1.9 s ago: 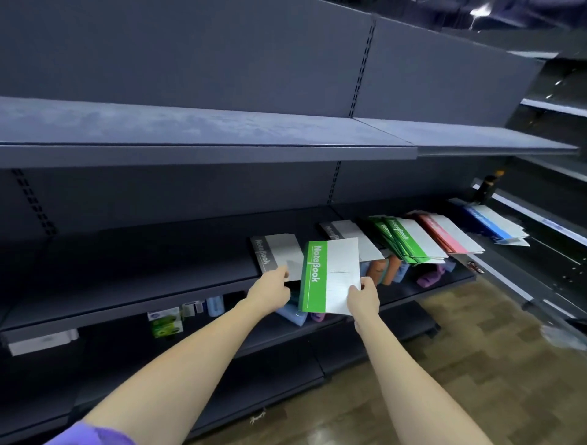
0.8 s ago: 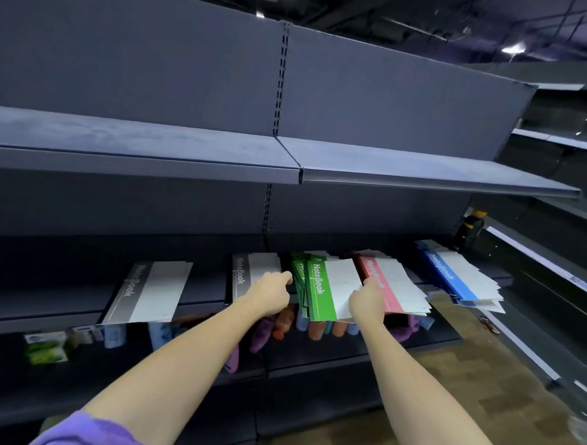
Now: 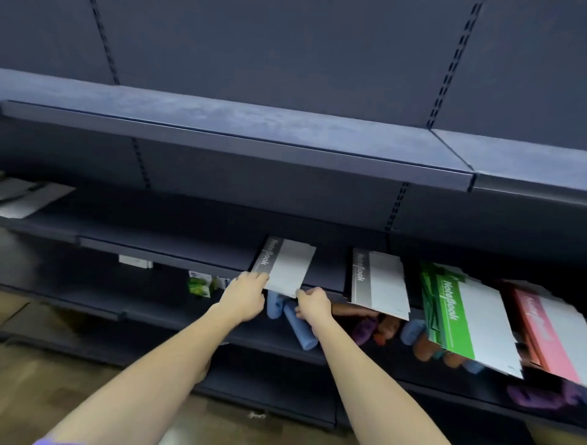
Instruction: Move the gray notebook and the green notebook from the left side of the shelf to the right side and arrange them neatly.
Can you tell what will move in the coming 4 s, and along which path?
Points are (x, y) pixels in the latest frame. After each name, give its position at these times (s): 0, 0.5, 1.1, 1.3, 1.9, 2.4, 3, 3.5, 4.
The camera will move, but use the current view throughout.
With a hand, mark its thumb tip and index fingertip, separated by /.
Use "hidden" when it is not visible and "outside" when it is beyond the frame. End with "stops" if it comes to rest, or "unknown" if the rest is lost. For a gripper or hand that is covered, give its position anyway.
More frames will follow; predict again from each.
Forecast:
gray and white notebook: (285, 265) (290, 265) (376, 282) (378, 283) (382, 282) (382, 282) hidden hidden hidden
left hand: (259, 292)/(265, 279) (264, 280)/(274, 268) (328, 288)/(337, 279) (337, 292)/(345, 283) (315, 283)/(318, 266) (142, 297)/(142, 285) outside outside outside
right hand: (297, 291)/(302, 298) (311, 284)/(309, 284) (405, 309)/(406, 310) (405, 309)/(405, 309) (354, 294)/(351, 283) (187, 296)/(187, 290) (34, 290)/(38, 280) (13, 231)/(19, 223) outside/(9, 203)

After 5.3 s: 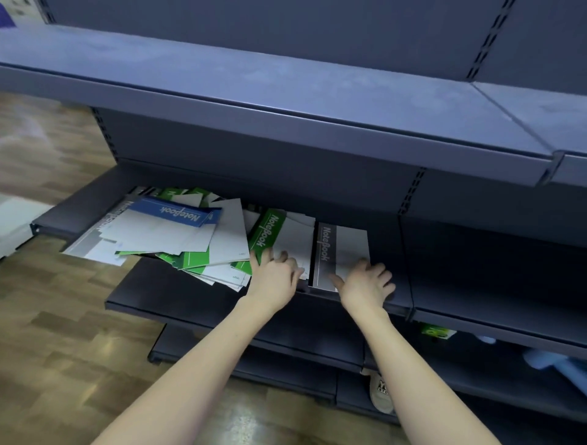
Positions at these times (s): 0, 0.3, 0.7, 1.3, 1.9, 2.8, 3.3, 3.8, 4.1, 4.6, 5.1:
gray and white notebook: (341, 257) (341, 261) (337, 261) (338, 267) (410, 284) outside outside outside outside outside outside
green and white notebook: (283, 240) (282, 244) (281, 248) (287, 256) (354, 284) outside outside outside outside outside outside
left hand: (296, 270)/(291, 268) (284, 257)/(277, 233) (291, 255)/(265, 236) (279, 258)/(283, 237) (339, 259)/(341, 235) outside outside outside outside outside outside
right hand: (331, 275)/(365, 269) (327, 281)/(389, 268) (318, 283)/(377, 268) (321, 292)/(374, 280) (446, 314)/(447, 300) outside outside outside outside outside outside

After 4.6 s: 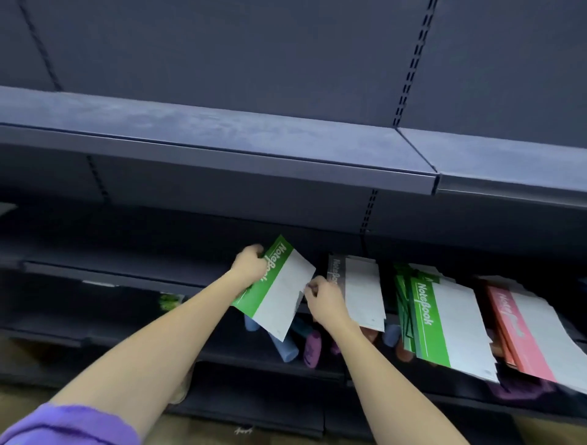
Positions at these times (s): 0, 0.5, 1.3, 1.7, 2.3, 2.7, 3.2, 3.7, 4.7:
dark gray and white notebook: (253, 280) (253, 280) (253, 280) (253, 280) (258, 276) (275, 272) (350, 288) (357, 287) hidden
green and white notebook: (275, 287) (299, 285) (448, 326) (472, 330) (460, 333) (460, 333) (460, 333) (460, 333) hidden
left hand: (262, 262)/(262, 250) (269, 268)/(273, 260) (405, 296)/(409, 293) (350, 293)/(352, 286) (242, 298)/(247, 287) (248, 288)/(257, 282) (307, 280)/(313, 274) (290, 271)/(294, 261) outside
right hand: (308, 289)/(311, 287) (329, 293)/(325, 286) (487, 328)/(483, 313) (406, 299)/(401, 289) (271, 293)/(281, 298) (307, 291)/(302, 287) (378, 309)/(384, 299) (319, 289)/(324, 280) outside

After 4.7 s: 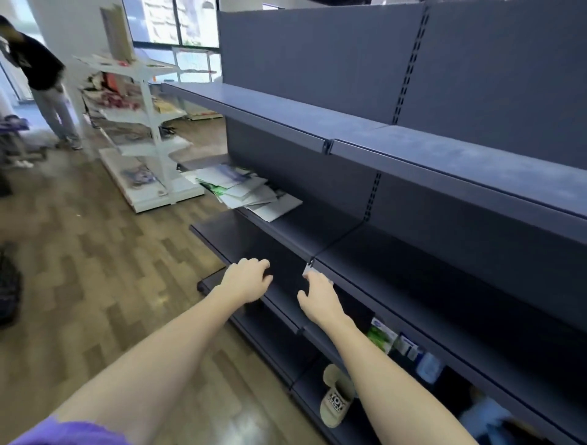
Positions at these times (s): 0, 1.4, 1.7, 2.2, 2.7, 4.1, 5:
gray and white notebook: (277, 206) (266, 189) (263, 195) (263, 195) (270, 200) outside outside
green and white notebook: (246, 187) (234, 168) (229, 167) (222, 165) (234, 176) (449, 342) outside
left hand: (271, 273)/(267, 265) (246, 195)/(243, 194) (238, 191)/(242, 193) (234, 190)/(234, 190) (238, 199)/(253, 195) (445, 345)/(468, 338) outside
right hand: (303, 290)/(305, 274) (246, 214)/(263, 198) (249, 214)/(266, 202) (254, 209)/(265, 205) (273, 217)/(274, 206) outside outside

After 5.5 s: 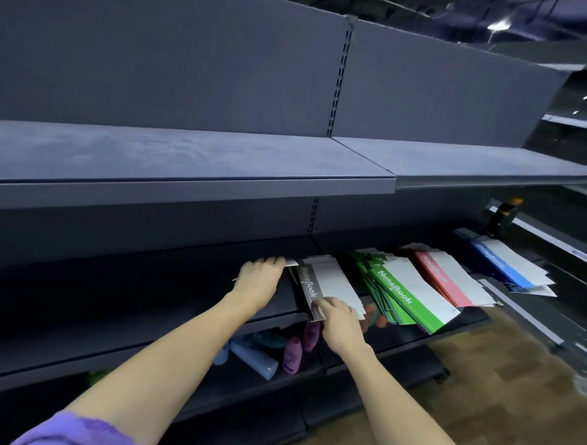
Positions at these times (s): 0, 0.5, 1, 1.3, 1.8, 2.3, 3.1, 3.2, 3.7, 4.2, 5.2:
green and white notebook: (280, 265) (302, 275) (323, 277) (327, 278) (348, 284) (401, 279) (434, 298) (432, 298) (426, 296) (437, 292) (434, 290)
left hand: (264, 271)/(279, 253) (281, 283)/(291, 263) (297, 289)/(305, 268) (300, 291)/(309, 267) (323, 295)/(337, 282) (355, 297)/(357, 285) (385, 299)/(372, 281) (377, 300)/(364, 284) (377, 296)/(368, 284) (388, 293)/(377, 283) (393, 289)/(382, 277)
right hand: (334, 325)/(313, 302) (344, 310)/(330, 293) (344, 315)/(327, 295) (344, 321)/(327, 309) (343, 278)/(341, 277) (424, 288)/(417, 277) (399, 295)/(393, 276) (392, 302)/(384, 279) (387, 299)/(384, 277) (406, 319)/(389, 282) (405, 308)/(391, 277)

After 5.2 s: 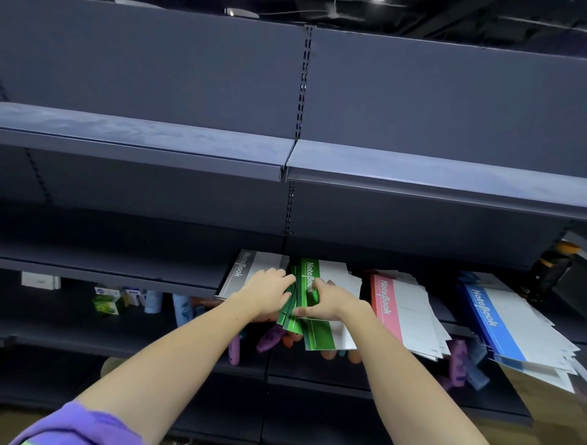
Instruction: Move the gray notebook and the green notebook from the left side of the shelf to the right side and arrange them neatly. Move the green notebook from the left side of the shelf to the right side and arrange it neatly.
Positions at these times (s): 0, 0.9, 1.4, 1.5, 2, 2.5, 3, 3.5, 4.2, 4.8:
green and white notebook: (328, 303) (333, 284) (332, 284) (334, 283) (339, 283) (331, 281) hidden hidden hidden hidden
stack of green notebooks: (307, 299) (319, 310) (323, 315) (323, 313) (322, 306) (331, 297) (331, 297) hidden hidden hidden
left hand: (290, 291)/(292, 279) (309, 318)/(298, 296) (308, 345)/(310, 283) (310, 341)/(310, 281) (311, 321)/(300, 279) (213, 297)/(205, 270) outside outside outside outside
right hand: (294, 313)/(314, 286) (340, 297)/(318, 283) (341, 303)/(323, 289) (342, 303)/(324, 288) (333, 305)/(321, 288) (234, 294)/(241, 275) (16, 306)/(36, 279) outside outside outside

